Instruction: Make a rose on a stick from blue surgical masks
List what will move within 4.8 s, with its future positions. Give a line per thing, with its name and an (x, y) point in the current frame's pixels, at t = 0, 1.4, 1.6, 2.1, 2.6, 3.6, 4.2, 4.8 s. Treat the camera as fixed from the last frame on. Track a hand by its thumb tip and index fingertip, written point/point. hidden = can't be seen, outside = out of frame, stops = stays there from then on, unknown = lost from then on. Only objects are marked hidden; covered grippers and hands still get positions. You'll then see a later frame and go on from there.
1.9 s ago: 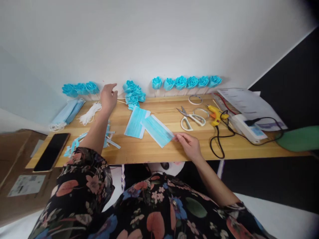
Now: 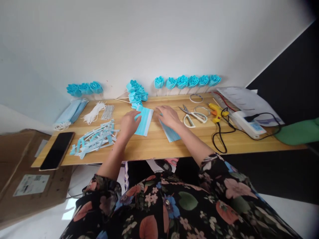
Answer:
trimmed blue surgical mask: (169, 129) (172, 125) (172, 125) (170, 126) (166, 120) (159, 110) (165, 113) (171, 119)
trimmed blue surgical mask: (143, 121) (159, 105) (149, 109) (144, 117) (147, 110) stops
left hand: (139, 117)/(140, 114) (151, 109)/(149, 110) (141, 111)/(141, 106) (135, 115)/(136, 110) (139, 109)/(137, 104) (157, 108)/(154, 107) (164, 114)/(162, 111) (146, 107)/(146, 104)
right hand: (157, 114)/(156, 110) (160, 106)/(165, 114) (168, 101)/(167, 109) (168, 114)/(168, 114) (166, 106)/(167, 97) (163, 105)/(165, 109) (166, 102)/(166, 105) (169, 107)/(170, 102)

